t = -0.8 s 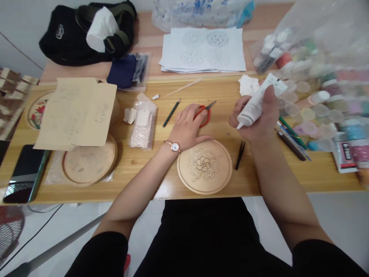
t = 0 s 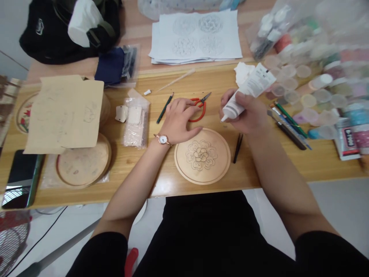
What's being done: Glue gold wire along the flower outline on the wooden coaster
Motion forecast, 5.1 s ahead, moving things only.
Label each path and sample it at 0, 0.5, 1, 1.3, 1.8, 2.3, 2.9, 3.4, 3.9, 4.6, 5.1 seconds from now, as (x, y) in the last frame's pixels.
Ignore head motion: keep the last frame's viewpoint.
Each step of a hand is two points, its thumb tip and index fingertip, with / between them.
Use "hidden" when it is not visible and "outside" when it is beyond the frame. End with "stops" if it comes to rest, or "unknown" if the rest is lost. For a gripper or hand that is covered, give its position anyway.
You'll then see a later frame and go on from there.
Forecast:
white glue tube: (248, 92) (258, 86) (226, 111) (221, 115) stops
right hand: (235, 95)/(224, 105) (236, 94)/(224, 99) (199, 129)/(204, 128) (197, 132)/(203, 132) (197, 135)/(201, 135) (196, 137)/(201, 136) (196, 137)/(201, 136) (195, 136)/(201, 135) (194, 136)/(201, 134) (196, 136)/(200, 134) (194, 133)/(202, 132)

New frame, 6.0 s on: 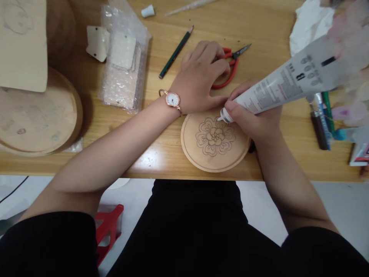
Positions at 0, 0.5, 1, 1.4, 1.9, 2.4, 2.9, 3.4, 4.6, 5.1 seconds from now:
white glue tube: (285, 82) (289, 78) (287, 77) (288, 76) (295, 76) (289, 78) (292, 77) stops
left hand: (231, 97)/(224, 77) (233, 98)/(226, 78) (232, 99)/(226, 78) (231, 99)/(225, 79) (231, 101)/(225, 78) (231, 100)/(225, 78) (230, 102)/(226, 79) (232, 101)/(225, 78) (233, 100)/(226, 79) (235, 100)/(230, 82)
right hand: (224, 104)/(231, 104) (228, 100)/(234, 102) (226, 98)/(234, 102) (229, 101)/(236, 102) (232, 100)/(239, 102) (228, 100)/(238, 103) (232, 100)/(240, 102) stops

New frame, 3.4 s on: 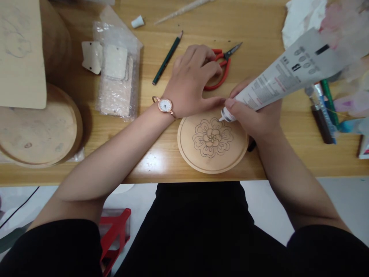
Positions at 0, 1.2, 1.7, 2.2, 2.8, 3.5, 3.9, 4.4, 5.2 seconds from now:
white glue tube: (281, 75) (284, 73) (283, 74) (284, 73) (288, 74) (281, 79) (327, 62) (327, 103) (274, 110)
left hand: (226, 101)/(218, 79) (227, 100)/(219, 80) (228, 101)/(224, 82) (228, 103)/(218, 79) (225, 103)/(219, 80) (224, 103)/(218, 79) (224, 103)/(223, 76) (221, 104)/(223, 64) (222, 105)/(218, 68)
right hand: (225, 103)/(231, 103) (227, 101)/(234, 102) (225, 101)/(233, 102) (228, 102)/(234, 105) (230, 101)/(235, 102) (224, 107)/(234, 109) (258, 77)/(258, 90) (255, 101)/(258, 106) (228, 108)/(232, 113)

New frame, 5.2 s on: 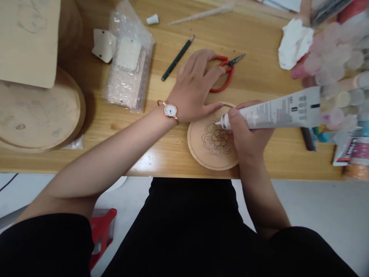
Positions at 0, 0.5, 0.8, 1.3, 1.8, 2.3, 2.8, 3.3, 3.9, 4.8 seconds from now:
white glue tube: (272, 114) (273, 112) (273, 112) (275, 112) (275, 112) (274, 112) (274, 112) (274, 112) (290, 67) (259, 80)
left hand: (225, 106)/(223, 73) (225, 107)/(221, 74) (224, 107)/(222, 74) (223, 108)/(222, 75) (224, 108)/(222, 74) (224, 108)/(222, 76) (224, 108)/(221, 75) (223, 107)/(220, 74) (219, 103)/(221, 73) (220, 96)/(223, 71)
right hand: (231, 109)/(234, 114) (231, 109)/(234, 113) (231, 109)/(235, 114) (232, 109)/(235, 113) (232, 110)/(235, 116) (232, 112)/(235, 115) (232, 111)/(235, 117) (231, 113)/(235, 117) (259, 69)/(270, 79) (316, 121)/(306, 116)

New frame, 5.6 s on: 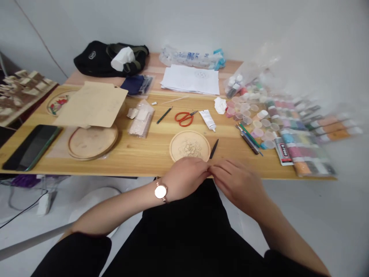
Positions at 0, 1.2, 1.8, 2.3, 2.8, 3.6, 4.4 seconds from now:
round wooden coaster with flower outline: (190, 148) (190, 148) (190, 148) (190, 148) (190, 148) (190, 148) (179, 162)
thin gold wire: (209, 169) (203, 173) (204, 170) (217, 164) (201, 166) (211, 151) (182, 150)
left hand: (211, 172)/(208, 175) (187, 175)/(192, 172) (181, 170)/(186, 163) (168, 163)/(172, 156) (192, 170)/(194, 170) (189, 179)/(191, 170) (166, 159)/(171, 153)
right hand: (214, 172)/(210, 174) (210, 175)/(206, 175) (213, 172)/(209, 172) (225, 168)/(223, 165) (208, 171)/(205, 166) (218, 148)/(215, 148) (188, 150)/(186, 152)

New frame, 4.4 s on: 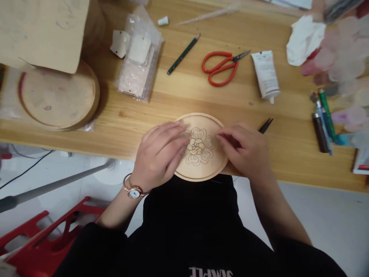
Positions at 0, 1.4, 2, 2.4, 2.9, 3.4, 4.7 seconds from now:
left hand: (182, 149)/(193, 141) (205, 170)/(204, 145) stops
right hand: (219, 136)/(215, 136) (214, 133)/(211, 134) (214, 135)/(211, 135) (210, 136)/(212, 136) stops

